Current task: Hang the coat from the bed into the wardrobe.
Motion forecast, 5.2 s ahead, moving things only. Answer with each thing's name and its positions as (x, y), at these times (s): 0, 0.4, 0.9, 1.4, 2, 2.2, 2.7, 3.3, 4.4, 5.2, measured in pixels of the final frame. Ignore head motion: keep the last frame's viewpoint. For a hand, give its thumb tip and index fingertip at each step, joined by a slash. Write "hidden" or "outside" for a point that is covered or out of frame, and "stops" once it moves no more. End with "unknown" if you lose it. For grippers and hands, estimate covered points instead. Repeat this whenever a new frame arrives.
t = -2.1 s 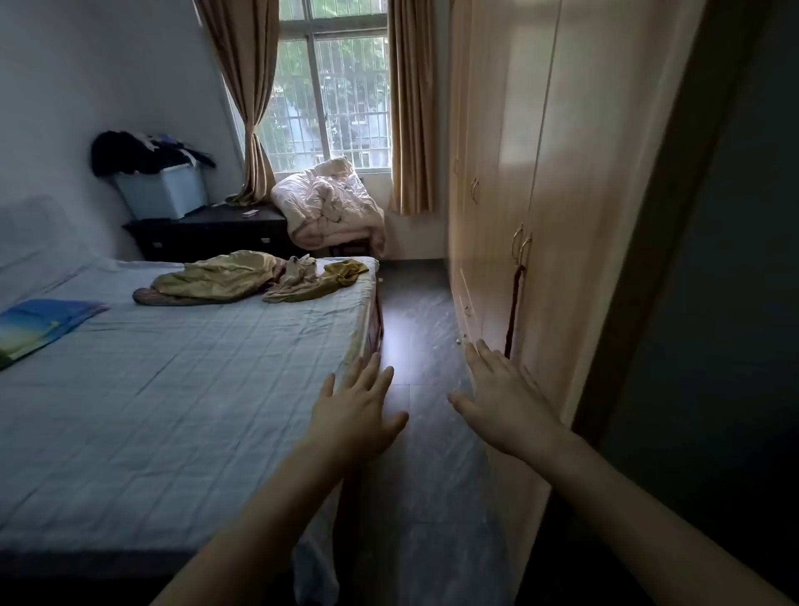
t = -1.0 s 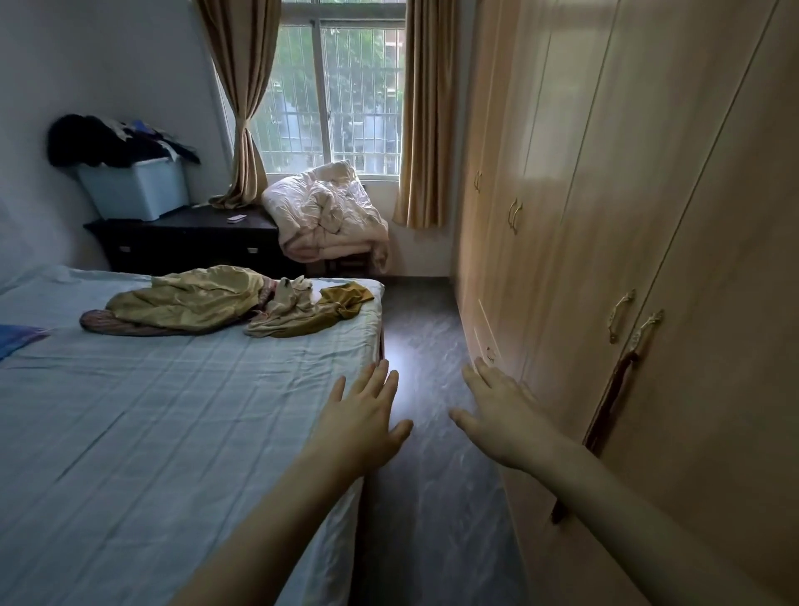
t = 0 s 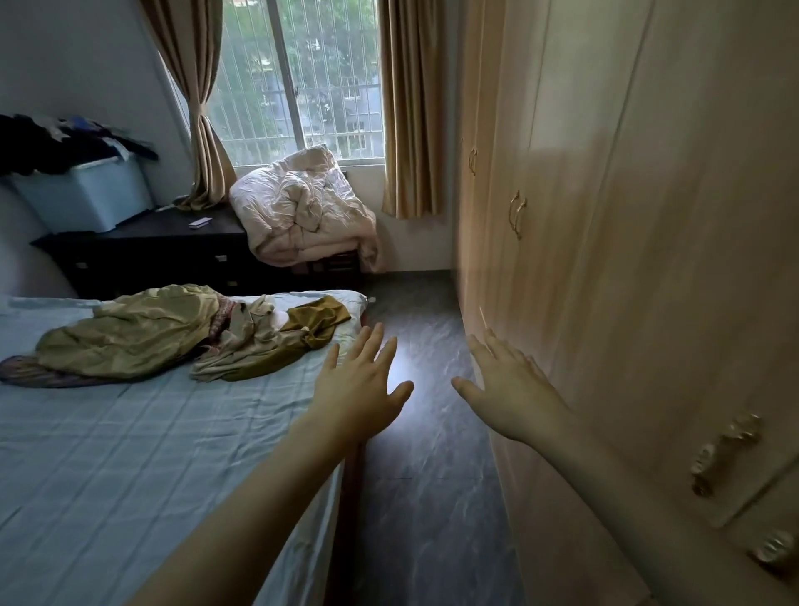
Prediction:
left hand: (413, 375)/(394, 326) (383, 290)/(372, 259) (381, 258)/(371, 235) (403, 212)/(394, 196) (395, 198)/(388, 185) (389, 185)/(382, 172) (391, 180)/(387, 170) (398, 164)/(391, 156) (335, 165)/(325, 160) (277, 181)/(263, 180)
right hand: (455, 374)/(472, 329) (410, 284)/(423, 252) (397, 249)/(407, 226) (416, 204)/(424, 189) (407, 191)/(413, 180) (400, 178)/(405, 168) (402, 175)/(407, 167) (406, 159)/(408, 152) (343, 158)/(339, 153) (278, 175)/(266, 173)

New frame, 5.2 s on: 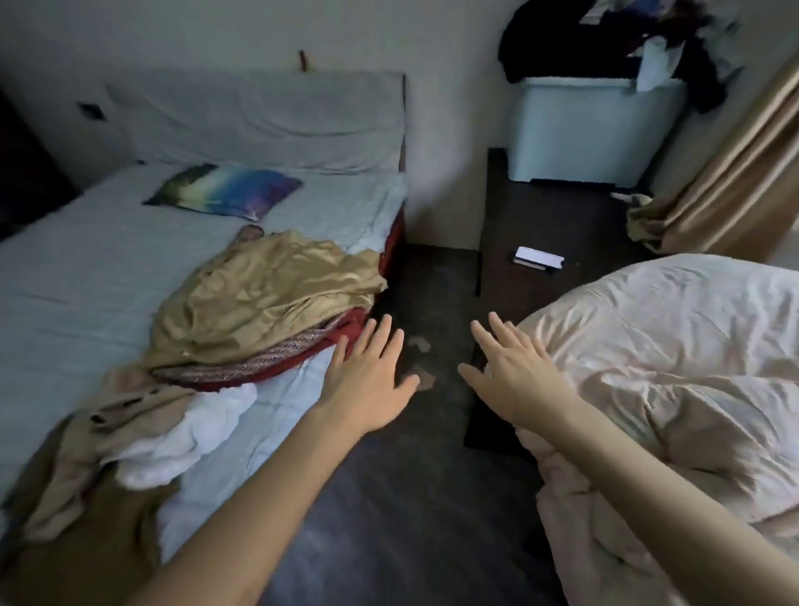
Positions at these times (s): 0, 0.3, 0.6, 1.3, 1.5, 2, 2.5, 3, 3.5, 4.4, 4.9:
khaki satin coat on a hanger: (262, 297) (262, 297) (262, 297) (262, 297) (262, 297) (262, 297) (262, 297) (249, 301) (232, 285) (28, 196) outside
left hand: (416, 366)/(400, 319) (296, 365)/(268, 327) (210, 348)/(178, 323) (168, 313)/(135, 302) (159, 299)/(125, 292) (179, 304)/(152, 307) (171, 320)/(181, 354) (221, 349)/(202, 356) (167, 298)/(162, 298) outside outside
right hand: (459, 359)/(475, 313) (331, 345)/(333, 303) (243, 326)/(238, 291) (187, 288)/(179, 270) (186, 278)/(177, 265) (179, 289)/(157, 285) (178, 315)/(159, 317) (172, 334)/(150, 343) (148, 294)/(126, 291) outside outside

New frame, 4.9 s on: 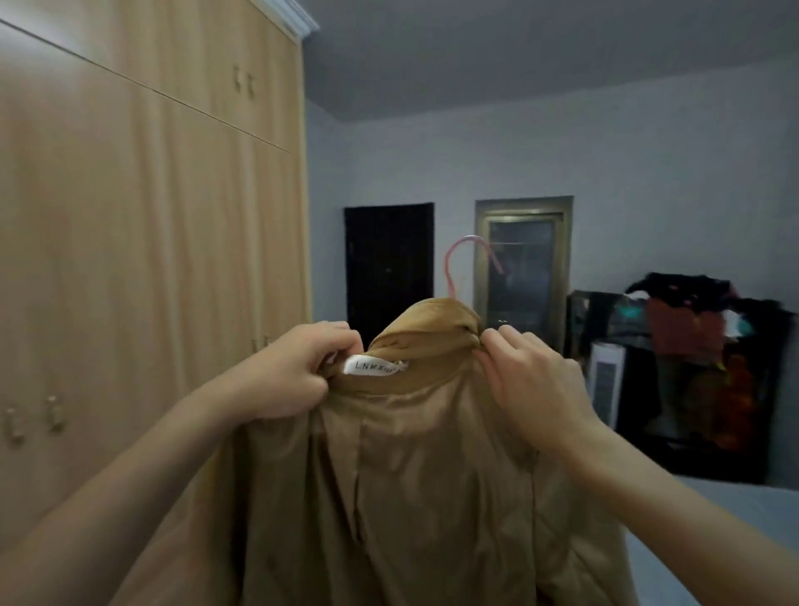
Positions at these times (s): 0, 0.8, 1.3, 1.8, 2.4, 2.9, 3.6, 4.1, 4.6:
khaki satin coat on a hanger: (412, 487) hidden hidden hidden hidden hidden hidden outside outside
right hand: (478, 347)/(490, 356) outside unknown

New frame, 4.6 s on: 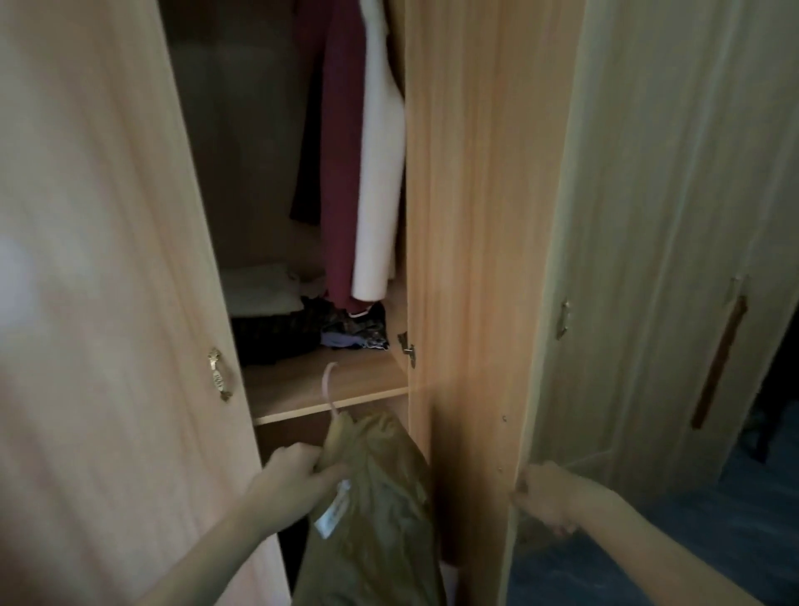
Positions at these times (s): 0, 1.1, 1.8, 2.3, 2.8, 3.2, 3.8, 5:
khaki satin coat on a hanger: (372, 525) (254, 414) (204, 426) outside outside outside outside (305, 204)
right-hinged wooden wardrobe door: (487, 275) (441, 242) stops
left-hinged wooden wardrobe door: (112, 300) (29, 249) (44, 274) outside outside outside outside outside
left hand: (345, 468)/(323, 492) (240, 363)/(238, 374) (207, 379)/(206, 396) (46, 529)/(48, 500) outside outside outside (264, 110)/(277, 108)
right hand: (520, 494)/(521, 496) (282, 377)/(285, 374) (234, 397)/(243, 389) (81, 544)/(104, 534) outside outside (2, 485)/(14, 464) (337, 112)/(333, 108)

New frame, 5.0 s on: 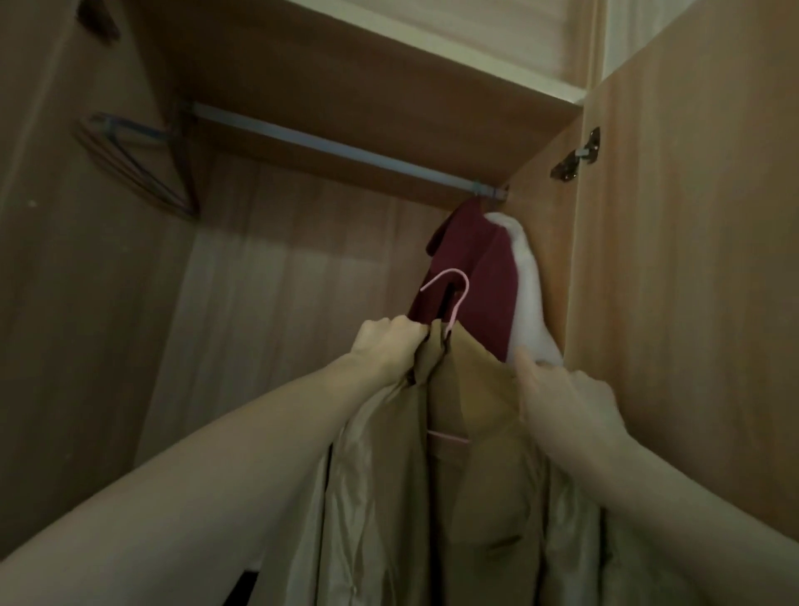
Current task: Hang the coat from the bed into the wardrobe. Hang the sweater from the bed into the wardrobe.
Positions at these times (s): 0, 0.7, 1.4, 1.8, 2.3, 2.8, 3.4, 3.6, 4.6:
khaki satin coat on a hanger: (449, 487) (441, 349) (481, 322) (473, 339) (437, 367) (419, 411) (419, 411) (419, 411) hidden
left hand: (407, 341)/(419, 340) (411, 246)/(415, 245) (437, 282)/(436, 280) (430, 330)/(437, 302) (378, 385)/(381, 364) (360, 494)/(374, 453) outside unknown
right hand: (522, 372)/(515, 366) (457, 255)/(464, 246) (473, 222)/(479, 222) (470, 240)/(480, 232) (430, 359)/(449, 327) (387, 584)/(421, 555) outside unknown

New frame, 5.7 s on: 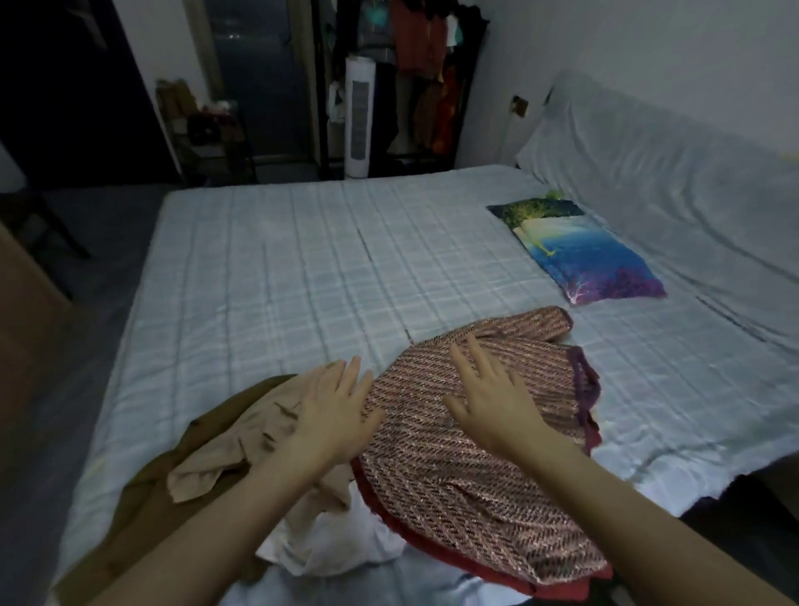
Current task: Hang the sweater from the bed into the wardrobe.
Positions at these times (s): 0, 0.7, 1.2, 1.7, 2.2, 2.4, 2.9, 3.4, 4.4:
purple patterned knit sweater on a hanger: (481, 456) (481, 456) (481, 456) (480, 412) (489, 398) (487, 382) (438, 339) outside hidden
left hand: (388, 405)/(371, 363) (390, 426)/(370, 422) (378, 443)/(366, 435) (384, 435)/(369, 437) (417, 401)/(419, 388) (429, 378)/(433, 353) (401, 330)/(406, 314) unknown
right hand: (444, 390)/(454, 338) (413, 387)/(404, 356) (418, 424)/(400, 400) (416, 422)/(400, 402) (434, 360)/(429, 340) (438, 334)/(429, 320) (461, 243)/(454, 241) (180, 388)/(99, 308) unknown

